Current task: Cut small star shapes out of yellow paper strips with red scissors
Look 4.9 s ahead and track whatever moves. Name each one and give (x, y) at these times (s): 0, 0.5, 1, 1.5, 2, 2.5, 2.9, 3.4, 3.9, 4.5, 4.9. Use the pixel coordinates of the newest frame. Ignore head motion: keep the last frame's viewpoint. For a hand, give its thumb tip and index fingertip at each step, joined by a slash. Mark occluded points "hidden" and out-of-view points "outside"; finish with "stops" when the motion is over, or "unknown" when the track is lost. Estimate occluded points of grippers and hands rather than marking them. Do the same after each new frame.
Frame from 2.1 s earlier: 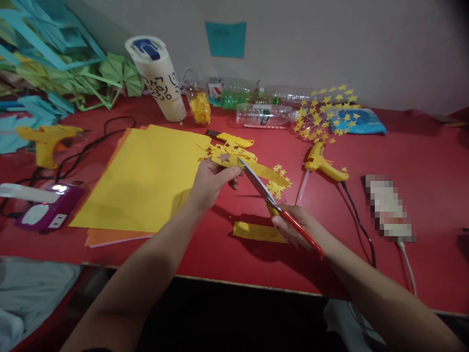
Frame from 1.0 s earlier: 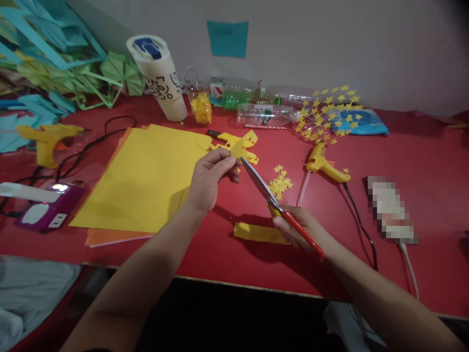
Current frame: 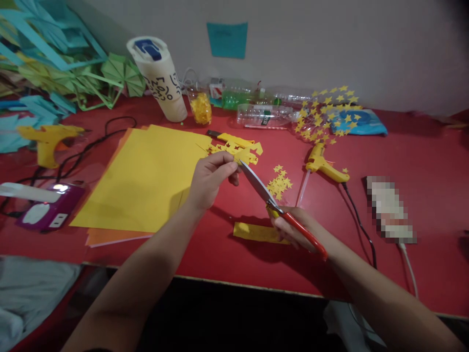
yellow paper strip with star outlines and cutouts: (244, 154) (244, 155) (241, 160) (238, 168) (237, 168) (237, 175) (237, 176) (238, 175) (243, 160) (233, 153) (234, 154)

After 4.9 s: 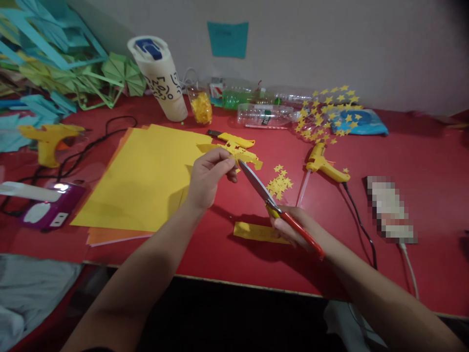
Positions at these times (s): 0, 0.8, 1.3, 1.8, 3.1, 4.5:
yellow paper strip with star outlines and cutouts: (234, 154) (237, 155) (241, 159) (242, 164) (243, 165) (238, 158)
left hand: (234, 160)/(231, 168) (232, 160)/(232, 167) (236, 164)/(237, 172) (235, 167)/(234, 172) (235, 169)/(233, 171) (233, 172)/(229, 175)

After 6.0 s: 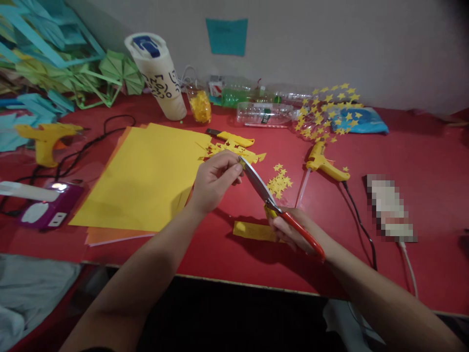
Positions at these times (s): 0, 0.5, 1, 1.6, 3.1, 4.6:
red-handled scissors: (277, 207) (275, 206) (307, 187) (296, 194) (320, 179) (310, 184)
yellow paper strip with star outlines and cutouts: (245, 156) (242, 156) (258, 170) (265, 179) (272, 184) (255, 144)
left hand: (240, 166)/(241, 180) (239, 165)/(241, 177) (268, 200)/(264, 204) (271, 204)/(268, 208) (255, 180)/(253, 168) (238, 157)/(231, 158)
right hand: (268, 217)/(282, 232) (261, 218)/(278, 230) (274, 201)/(283, 202) (272, 204)/(283, 210) (297, 190)/(300, 208) (294, 194)/(291, 201)

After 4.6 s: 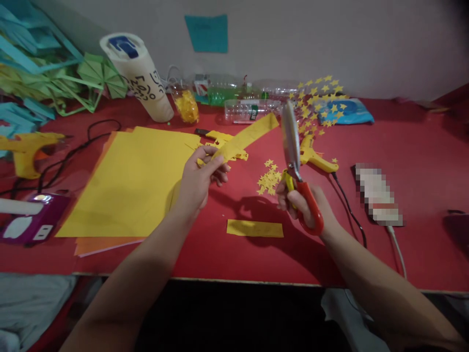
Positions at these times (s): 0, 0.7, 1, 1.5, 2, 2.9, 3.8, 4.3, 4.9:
red-handled scissors: (296, 178) (270, 199) (269, 198) (269, 199) (270, 200) stops
yellow paper strip with star outlines and cutouts: (240, 142) (238, 127) (232, 124) (232, 127) (232, 134) (232, 131) (222, 135) (216, 139) (215, 138)
left hand: (225, 156)/(218, 157) (231, 158)/(219, 159) (236, 157)/(228, 162) (234, 159)/(228, 161) (233, 159)/(226, 163) (231, 160)/(226, 164) (228, 164)/(226, 170) (230, 165)/(233, 165) (230, 164)/(231, 165)
right hand: (280, 189)/(280, 196) (255, 214)/(274, 218) (260, 213)/(272, 221) (261, 211)/(272, 221) (261, 209)/(276, 221) (257, 212)/(277, 220) (264, 214)/(271, 225) (260, 213)/(274, 225) (255, 213)/(275, 224)

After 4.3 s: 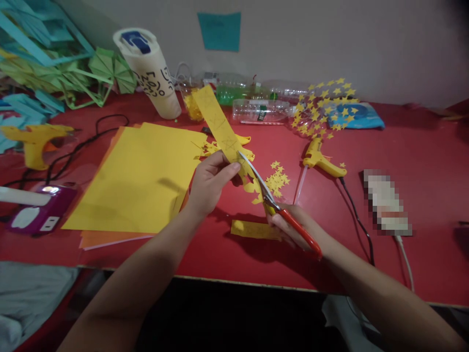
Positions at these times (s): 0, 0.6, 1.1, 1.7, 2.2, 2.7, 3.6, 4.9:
yellow paper strip with star outlines and cutouts: (226, 138) (226, 137) (241, 127) (255, 138) (256, 151) (253, 156) (254, 161) (256, 142)
left hand: (239, 165)/(241, 165) (239, 164)/(240, 165) (234, 159)/(226, 165) (232, 156)/(223, 161) (232, 158)/(224, 156) (233, 161)/(226, 160) (232, 165)/(225, 162) (233, 161)/(229, 168)

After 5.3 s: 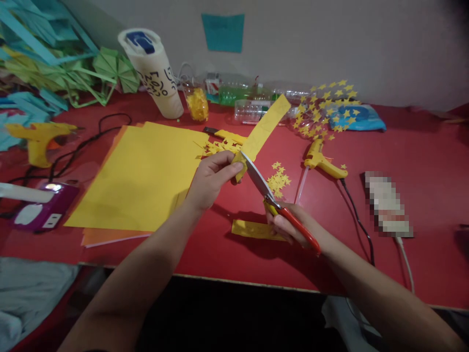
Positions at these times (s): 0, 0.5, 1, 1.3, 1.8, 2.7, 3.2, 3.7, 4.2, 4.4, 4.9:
red-handled scissors: (276, 202) (277, 204) (277, 203) (278, 201) (286, 195) (277, 202) stops
yellow paper strip with star outlines and cutouts: (257, 138) (256, 140) (258, 139) (249, 145) (247, 152) (227, 152) (231, 151) (233, 151) (231, 151) stops
left hand: (243, 164)/(238, 175) (243, 164)/(238, 176) (242, 164)/(237, 174) (237, 163)/(232, 171) (244, 176)/(239, 172) (231, 151)/(230, 160) (231, 158)/(231, 167) (231, 158)/(229, 168) (231, 158)/(229, 168) (231, 158)/(229, 168) (233, 156)/(230, 162)
right hand: (269, 218)/(278, 226) (271, 212)/(280, 227) (266, 213)/(281, 226) (269, 212)/(281, 224) (277, 200)/(280, 219) (266, 217)/(279, 225) (271, 221)/(282, 226) (266, 221)/(282, 226) stops

